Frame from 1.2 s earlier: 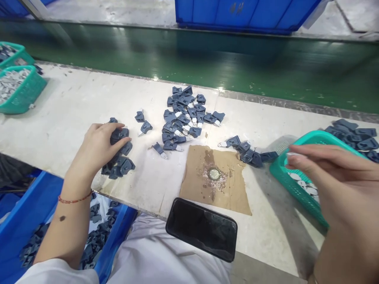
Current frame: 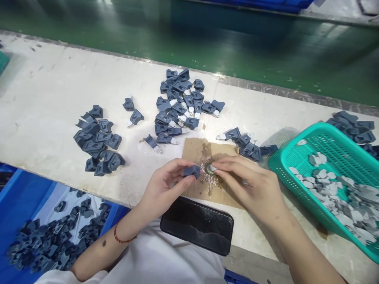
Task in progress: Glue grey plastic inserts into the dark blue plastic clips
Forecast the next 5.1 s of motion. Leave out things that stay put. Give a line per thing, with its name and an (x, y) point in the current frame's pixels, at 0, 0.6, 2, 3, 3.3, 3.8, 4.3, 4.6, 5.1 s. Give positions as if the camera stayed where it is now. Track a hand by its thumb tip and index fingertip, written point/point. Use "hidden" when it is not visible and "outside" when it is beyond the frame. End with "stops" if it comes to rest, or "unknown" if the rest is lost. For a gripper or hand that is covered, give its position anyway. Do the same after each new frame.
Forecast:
dark blue plastic clip: (191, 171) (191, 175) (196, 181) (193, 175) hidden hidden hidden hidden hidden
grey plastic insert: (213, 167) (213, 167) (207, 177) (208, 171) hidden hidden hidden hidden hidden
dark blue plastic clip: hidden hidden hidden hidden hidden (95, 110) (152, 144) (186, 166) (193, 174)
grey plastic insert: hidden hidden hidden hidden hidden hidden hidden (263, 158) (234, 162)
left hand: (196, 177)/(195, 170) (201, 183)/(198, 172) (203, 186)/(204, 185) (202, 178)/(205, 173) (166, 127)/(166, 105) (108, 112)/(104, 110) (152, 138)/(158, 133) (195, 170)/(193, 159) (200, 179)/(200, 170)
right hand: (219, 172)/(211, 172) (218, 170)/(215, 172) (209, 180)/(209, 183) (254, 168)/(239, 172) unknown

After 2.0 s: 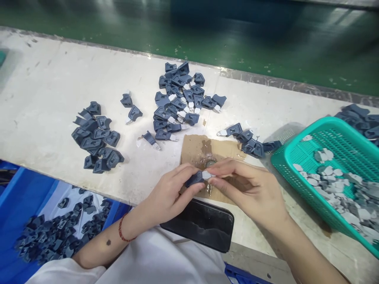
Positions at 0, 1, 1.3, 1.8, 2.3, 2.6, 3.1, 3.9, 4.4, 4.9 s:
dark blue plastic clip: hidden hidden hidden (92, 107) (149, 141) (185, 163) (192, 171) (195, 170) (196, 173) (199, 174)
grey plastic insert: hidden hidden hidden hidden hidden (265, 155) (235, 158) (212, 163) (223, 164) (218, 172)
left hand: (203, 183)/(204, 182) (201, 175)/(204, 170) (164, 123)/(164, 100) (105, 108)/(102, 107) (149, 134)/(156, 130) (194, 167)/(192, 156) (199, 176)/(199, 167) (200, 176)/(204, 167) (203, 179)/(203, 171) (207, 182)/(202, 172)
right hand: (208, 177)/(209, 180) (255, 164)/(239, 169) unknown

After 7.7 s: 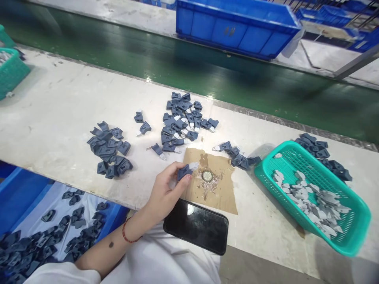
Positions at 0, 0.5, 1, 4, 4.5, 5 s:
dark blue plastic clip: (184, 172) (184, 171) (185, 173) (159, 116) stops
left hand: (190, 174)/(190, 172) (188, 174)/(188, 171) (190, 175)/(190, 173) (153, 130)/(146, 110) (125, 137)/(118, 129) (127, 140)/(123, 126)

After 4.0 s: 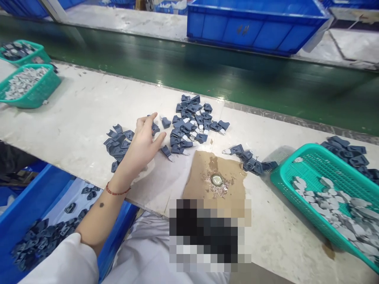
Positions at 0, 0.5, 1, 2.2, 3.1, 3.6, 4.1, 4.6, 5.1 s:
dark blue plastic clip: hidden hidden (126, 140) (183, 146) (201, 174) (206, 180) stops
grey plastic insert: hidden hidden hidden (256, 169) (238, 174) (227, 179) (221, 176) (227, 176) (225, 176)
left hand: (163, 133)/(156, 113) (137, 138)/(131, 131) (138, 141)/(134, 128) (188, 152)/(187, 145) (206, 179)/(206, 168) (208, 188)/(211, 176) (207, 187)/(204, 177) (207, 188)/(202, 184) (207, 189)/(216, 175)

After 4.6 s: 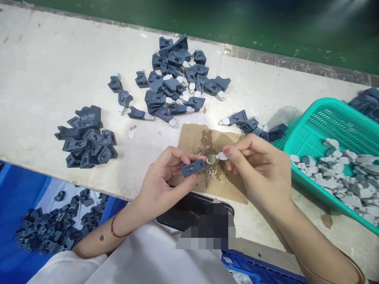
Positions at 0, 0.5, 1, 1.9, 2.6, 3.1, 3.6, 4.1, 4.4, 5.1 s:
dark blue plastic clip: (192, 168) (195, 165) (195, 169) (192, 174) (145, 98) hidden hidden hidden hidden hidden
grey plastic insert: (222, 156) (220, 157) (213, 165) (205, 169) (160, 91) hidden hidden hidden hidden hidden
dark blue plastic clip: hidden hidden hidden hidden hidden hidden (100, 115) (49, 91) (158, 151) (191, 164)
grey plastic insert: hidden hidden hidden hidden hidden hidden (260, 143) (237, 152) (234, 151) (230, 152)
left hand: (196, 173)/(188, 169) (195, 175)/(207, 156) (201, 176)/(208, 161) (200, 179)/(204, 166) (149, 106)/(151, 90) (114, 134)/(109, 120) (96, 122)/(99, 107) (25, 75)/(47, 87) (162, 148)/(161, 145) (199, 167)/(199, 162)
right hand: (224, 147)/(229, 161) (222, 154)/(219, 155) (214, 162)/(219, 169) (203, 171)/(206, 177) (286, 155)/(286, 154) unknown

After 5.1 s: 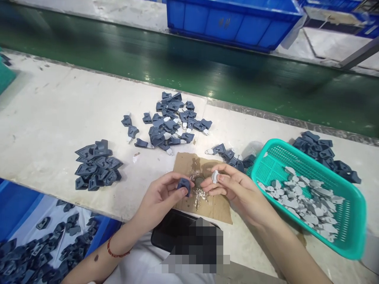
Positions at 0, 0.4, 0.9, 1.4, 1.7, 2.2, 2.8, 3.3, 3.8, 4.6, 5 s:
dark blue plastic clip: (184, 186) (184, 185) (182, 186) (188, 193) (188, 193) (186, 194) (150, 173) (159, 154) stops
grey plastic insert: (214, 177) (210, 178) (199, 182) (201, 187) (197, 188) (194, 192) (159, 174) (169, 150) stops
grey plastic insert: hidden hidden hidden hidden hidden hidden hidden hidden (263, 170) (211, 180) (206, 182)
left hand: (190, 188)/(190, 185) (189, 188)/(191, 182) (191, 191)/(193, 184) (192, 196)/(196, 194) (193, 196)/(197, 195) (192, 197)/(196, 197) (165, 169)/(154, 183) (161, 160)/(160, 144) (122, 163)/(121, 149) (125, 162)/(120, 155) (120, 153)/(118, 145)
right hand: (215, 172)/(210, 173) (211, 178)/(211, 179) (203, 183)/(201, 185) (205, 183)/(209, 191) (199, 183)/(205, 195) (195, 189)/(201, 199) (266, 164)/(264, 154) (263, 166)/(259, 164) (260, 174)/(259, 163) (207, 179)/(208, 180) (206, 178)/(208, 184)

